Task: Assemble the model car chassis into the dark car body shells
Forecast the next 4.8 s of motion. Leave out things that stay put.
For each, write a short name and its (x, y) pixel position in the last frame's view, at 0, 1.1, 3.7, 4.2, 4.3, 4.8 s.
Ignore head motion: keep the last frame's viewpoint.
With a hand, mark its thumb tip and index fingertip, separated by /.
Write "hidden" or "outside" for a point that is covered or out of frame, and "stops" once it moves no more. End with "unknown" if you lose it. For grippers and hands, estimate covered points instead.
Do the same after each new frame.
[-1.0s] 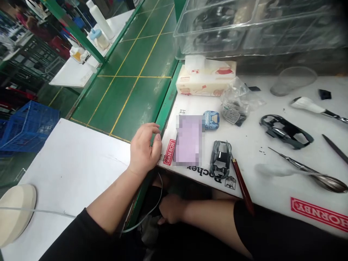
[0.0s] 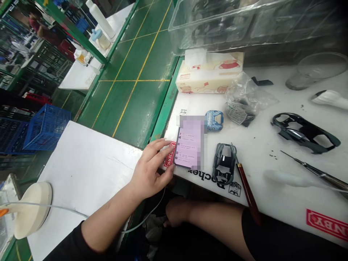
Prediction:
left hand: (171, 164)/(178, 148) (175, 176)/(184, 168) (189, 155)/(182, 128) (193, 170)/(181, 135) (193, 183)/(173, 146) (168, 233)/(169, 237)

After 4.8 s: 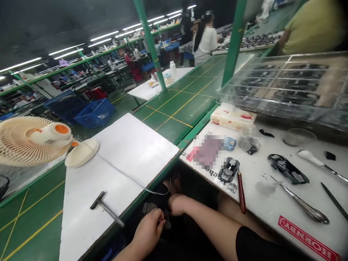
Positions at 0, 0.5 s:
left hand: (161, 221)/(162, 223) (172, 228)/(173, 234)
right hand: (168, 217)/(169, 210) (200, 234)/(200, 239)

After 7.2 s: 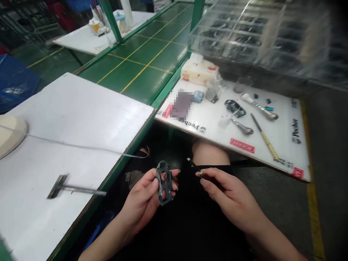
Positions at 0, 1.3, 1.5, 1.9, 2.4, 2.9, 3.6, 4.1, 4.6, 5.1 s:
dark car body shell: (165, 183) (204, 117) stops
dark car body shell: (235, 108) (226, 185) (204, 181) (187, 188) (188, 190) (187, 209) (187, 198) (187, 202) (188, 201) (191, 195)
red-handled chisel tool: (202, 175) (244, 183) (231, 189) (210, 228) (217, 215) (218, 176) (218, 173) (218, 173) (217, 172) (220, 170)
left hand: (162, 179)/(169, 175) (210, 183)/(207, 157) (188, 192)/(188, 159) (181, 188)/(186, 171) (182, 190)/(181, 170) (184, 188)/(189, 194) (180, 189)/(182, 184) (184, 191)/(184, 191) (187, 195)/(184, 191) (186, 201)/(183, 183)
right hand: (201, 180)/(196, 177) (242, 180)/(212, 200) (203, 195)/(196, 181) (186, 195)/(197, 178) (185, 212)/(193, 181) (195, 185)/(193, 183) (192, 180)/(192, 181) (192, 181)/(193, 183) (191, 180)/(193, 182) (194, 175)/(195, 178)

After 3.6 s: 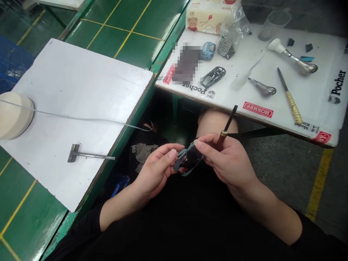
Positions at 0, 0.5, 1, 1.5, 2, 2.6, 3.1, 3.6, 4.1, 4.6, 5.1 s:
red-handled chisel tool: (223, 135) (224, 133) (224, 132) (227, 131) (227, 133) (229, 133) (234, 134) (234, 136) (234, 136) (229, 135) (231, 136)
left hand: (181, 151)/(184, 149) (185, 153)/(186, 154) (189, 156)/(187, 155) (187, 161)/(185, 148) (185, 153)/(185, 151) (182, 153)/(185, 146) (190, 158)/(189, 152) (190, 158)/(187, 150) (190, 160)/(186, 150) (183, 149)/(185, 146) (187, 154)/(186, 149)

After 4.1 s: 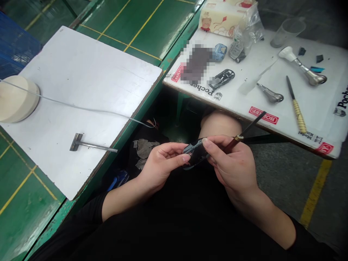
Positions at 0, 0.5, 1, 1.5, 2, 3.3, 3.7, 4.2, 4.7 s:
dark car body shell: (195, 154) (191, 157) (192, 158) (195, 166) (184, 156) (190, 140) (186, 144) (192, 146) (193, 147)
red-handled chisel tool: (239, 138) (234, 137) (235, 137) (237, 139) hidden (308, 89) stops
silver metal pick tool: (270, 93) (270, 93) (270, 93) (270, 93) (270, 93) (299, 156) (273, 158) (276, 159) (274, 155)
left hand: (194, 157)/(189, 148) (187, 146)/(189, 145) (191, 152)/(189, 147) (190, 163)/(197, 161) (190, 159)/(191, 144) (184, 143)/(191, 132) (182, 152)/(186, 136) (188, 155)/(192, 139) (192, 157)/(192, 137)

